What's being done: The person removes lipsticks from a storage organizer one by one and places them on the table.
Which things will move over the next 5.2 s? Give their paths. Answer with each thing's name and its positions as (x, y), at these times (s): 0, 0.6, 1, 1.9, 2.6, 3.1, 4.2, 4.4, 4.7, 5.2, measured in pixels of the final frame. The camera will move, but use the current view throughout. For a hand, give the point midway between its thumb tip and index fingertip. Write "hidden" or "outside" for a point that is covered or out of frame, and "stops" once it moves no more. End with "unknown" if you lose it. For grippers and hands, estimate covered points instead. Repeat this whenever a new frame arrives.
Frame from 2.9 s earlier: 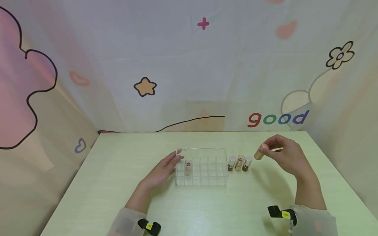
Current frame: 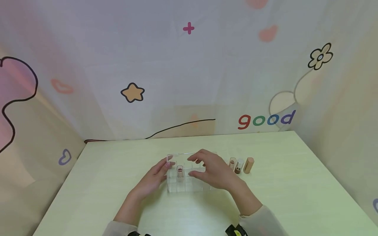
clear-capped beige lipstick: (180, 173) (180, 173) (180, 173) (181, 173) (182, 171) (182, 170) (188, 162) (189, 160) (191, 158) (193, 157)
right hand: (191, 164) (180, 166) (180, 167) (182, 166) (183, 163) (184, 161) (191, 153) (193, 152) (194, 150) (197, 148)

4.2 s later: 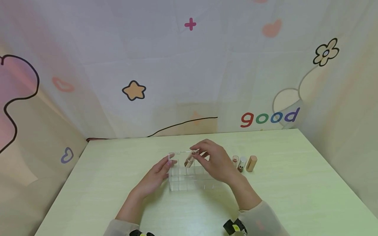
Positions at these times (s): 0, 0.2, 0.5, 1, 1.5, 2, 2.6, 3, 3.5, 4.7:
clear-capped beige lipstick: (190, 161) (191, 159) (193, 157) (195, 155) (197, 153) (204, 147) (213, 141) (216, 139) (221, 138) (227, 143)
right hand: (194, 152) (195, 150) (197, 148) (199, 147) (202, 144) (210, 139) (219, 134) (222, 132) (226, 131) (226, 135)

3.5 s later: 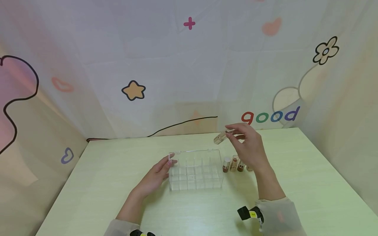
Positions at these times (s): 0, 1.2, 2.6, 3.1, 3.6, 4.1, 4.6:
clear-capped beige lipstick: (221, 137) (227, 142) (225, 151) (225, 152) stops
right hand: (226, 130) (226, 134) (224, 144) (223, 146) stops

